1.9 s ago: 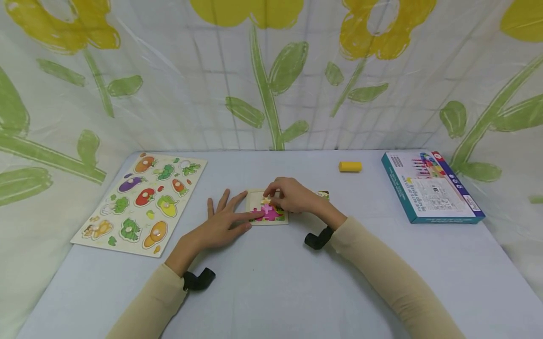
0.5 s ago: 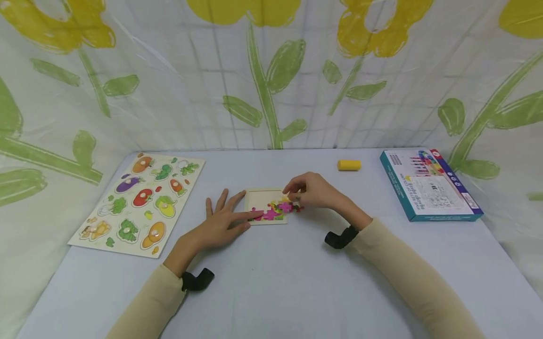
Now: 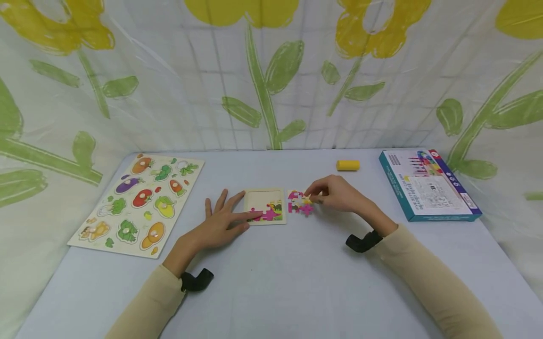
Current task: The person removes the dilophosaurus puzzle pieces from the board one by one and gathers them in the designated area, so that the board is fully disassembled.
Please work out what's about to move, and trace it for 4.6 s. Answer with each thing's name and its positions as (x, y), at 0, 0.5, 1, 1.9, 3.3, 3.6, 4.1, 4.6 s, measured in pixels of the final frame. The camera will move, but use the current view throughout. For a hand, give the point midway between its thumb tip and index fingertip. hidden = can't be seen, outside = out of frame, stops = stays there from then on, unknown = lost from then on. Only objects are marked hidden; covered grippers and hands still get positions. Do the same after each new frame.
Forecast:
right hand: (305, 199) (307, 201) (306, 202) (306, 202) (275, 207) (275, 206) (275, 202) (276, 201)

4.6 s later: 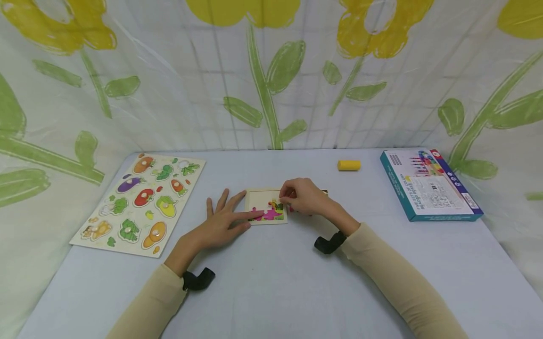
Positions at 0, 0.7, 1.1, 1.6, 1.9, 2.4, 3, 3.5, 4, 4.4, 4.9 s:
yellow and green edge puzzle piece: (277, 204) (299, 200) (318, 201) (325, 206) stops
right hand: (277, 201) (301, 198) (322, 199) (327, 204) (325, 203) (325, 203) (325, 203) (324, 204) (320, 204) (299, 206) (275, 208)

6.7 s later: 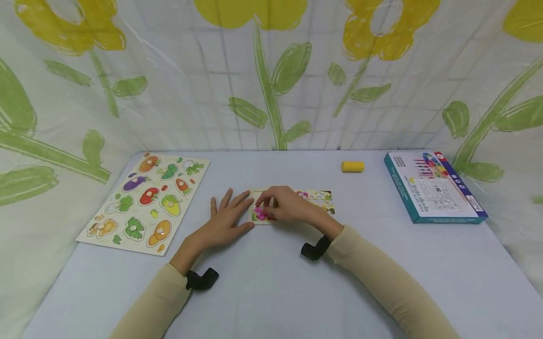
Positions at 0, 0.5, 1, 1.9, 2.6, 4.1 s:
pink and green corner puzzle piece: (260, 215) (262, 213) (280, 207) (300, 221) stops
right hand: (256, 210) (255, 208) (276, 203) (295, 218) (295, 218) (272, 215)

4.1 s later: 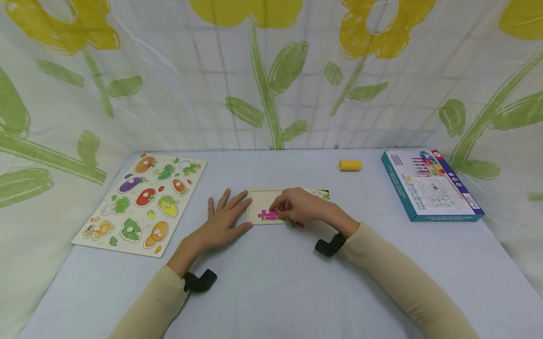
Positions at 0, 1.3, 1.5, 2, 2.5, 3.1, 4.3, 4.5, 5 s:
magenta edge puzzle piece: (268, 216) (267, 215) (267, 215) (281, 214) (311, 217) (313, 222) stops
right hand: (270, 215) (267, 214) (267, 213) (282, 211) (311, 216) stops

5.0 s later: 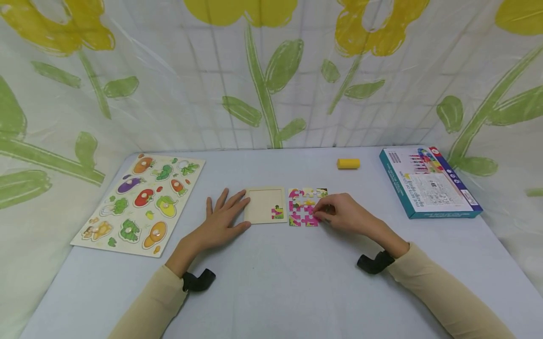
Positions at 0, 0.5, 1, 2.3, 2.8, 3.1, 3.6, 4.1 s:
green corner puzzle piece with pink patch: (277, 213) (277, 213) (277, 213) (281, 212) (319, 214) (329, 220) stops
right hand: (311, 217) (285, 212) (273, 213) (277, 206) (313, 209) (326, 215) stops

